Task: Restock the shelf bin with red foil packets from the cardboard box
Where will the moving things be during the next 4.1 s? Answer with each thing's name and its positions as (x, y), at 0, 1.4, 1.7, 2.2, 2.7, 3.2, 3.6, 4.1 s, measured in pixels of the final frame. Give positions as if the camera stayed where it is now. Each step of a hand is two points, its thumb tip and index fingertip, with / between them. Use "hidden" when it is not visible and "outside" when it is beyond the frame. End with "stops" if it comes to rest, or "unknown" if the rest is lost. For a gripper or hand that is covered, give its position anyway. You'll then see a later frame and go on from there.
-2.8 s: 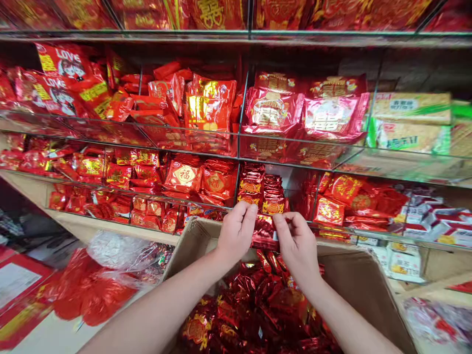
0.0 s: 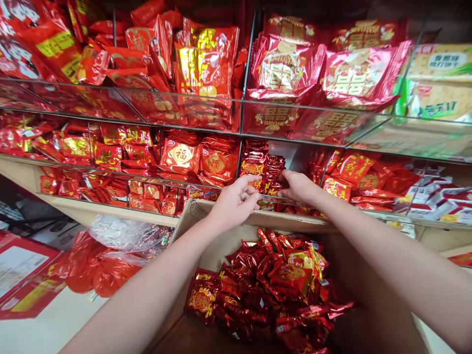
red and gold biscuit packet: hidden hidden hidden hidden (271, 262) (285, 231) (296, 219) (282, 226)
left hand: (260, 195)/(263, 180) (265, 200)/(269, 197) (265, 200)/(269, 197) (264, 201)/(269, 198) (288, 220)/(296, 221) (273, 200)/(268, 211) (271, 193)/(270, 186) (280, 204)/(274, 180)
right hand: (280, 193)/(280, 182) (289, 304)/(269, 271) (245, 311)/(230, 294) (292, 274)/(283, 252) (303, 261)/(279, 262) (288, 228)/(285, 219) (297, 235)/(295, 212) (293, 229)/(294, 212)

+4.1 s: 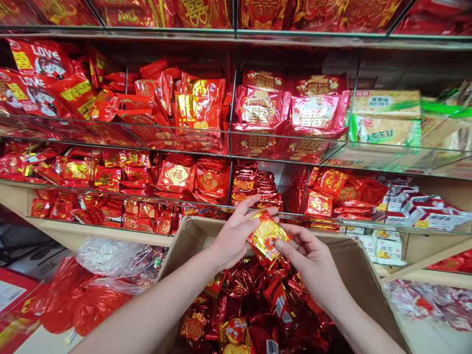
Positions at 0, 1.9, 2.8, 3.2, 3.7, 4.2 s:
red and gold biscuit packet: (268, 238) hidden (264, 170) stops
red and gold biscuit packet: (215, 283) (215, 283) (215, 283) (215, 283) (209, 277) (248, 231)
left hand: (265, 218)/(261, 197) (246, 214)/(252, 211) (246, 214)/(250, 213) (250, 216)/(252, 214) (249, 218)/(250, 218) (248, 197)/(257, 205)

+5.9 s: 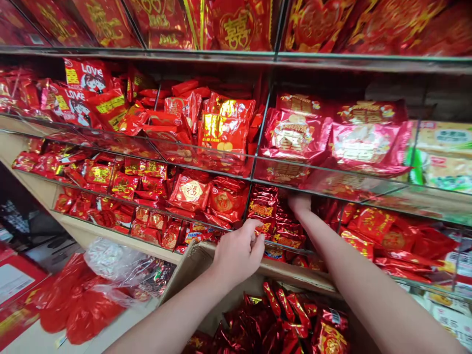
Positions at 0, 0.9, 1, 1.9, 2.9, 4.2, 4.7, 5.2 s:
red and gold biscuit packet: outside outside outside (278, 325) (280, 255) hidden (289, 201) (289, 201)
left hand: (261, 237)/(262, 228) (268, 240)/(266, 234) (268, 241)/(266, 236) (269, 234)/(280, 247) (264, 228)/(262, 237) (267, 240)/(267, 226) (269, 241)/(271, 229) (267, 245)/(270, 233)
right hand: (285, 190)/(284, 189) (284, 212)/(288, 207) (284, 212)/(288, 207) (266, 311)/(267, 294) (302, 236)/(300, 255) (283, 195)/(285, 198) (295, 230)/(293, 218) unknown

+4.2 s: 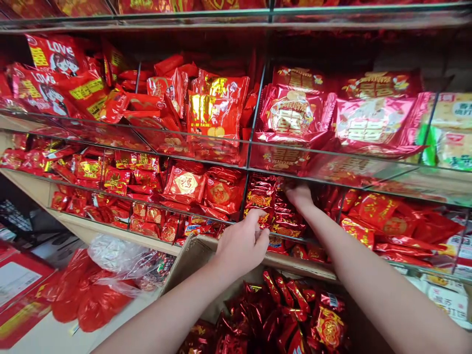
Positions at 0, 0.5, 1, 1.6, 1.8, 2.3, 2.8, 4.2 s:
red and gold biscuit packet: hidden hidden hidden hidden hidden hidden (282, 262) (286, 188)
left hand: (264, 231)/(265, 216) (266, 231)/(268, 219) (264, 235)/(267, 223) (266, 238)/(270, 227) (267, 237)/(270, 228) (266, 236)/(269, 230) (271, 232)/(268, 240) (254, 222)/(254, 214)
right hand: (281, 185)/(283, 187) (293, 219)/(291, 207) unknown

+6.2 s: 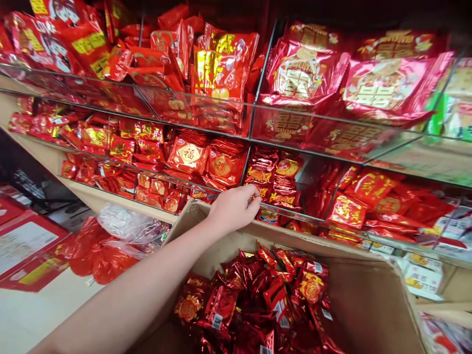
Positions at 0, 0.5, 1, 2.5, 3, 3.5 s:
red and gold biscuit packet: hidden hidden hidden (275, 221) (278, 215) (288, 169)
left hand: (257, 199)/(257, 200) (259, 199)/(258, 200) (258, 199)/(257, 200) (259, 194)/(260, 212) (261, 178)/(264, 198) (258, 193)/(261, 195)

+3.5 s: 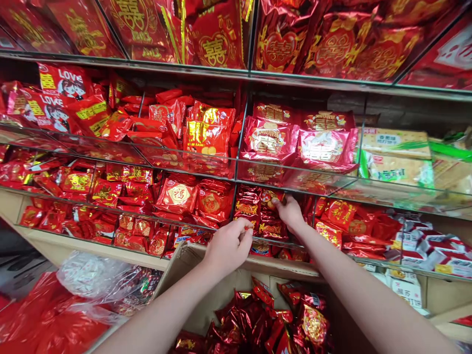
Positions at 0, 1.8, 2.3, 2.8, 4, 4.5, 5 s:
red and gold biscuit packet: (262, 291) (262, 291) (262, 291) hidden (263, 238) (274, 202) (273, 204)

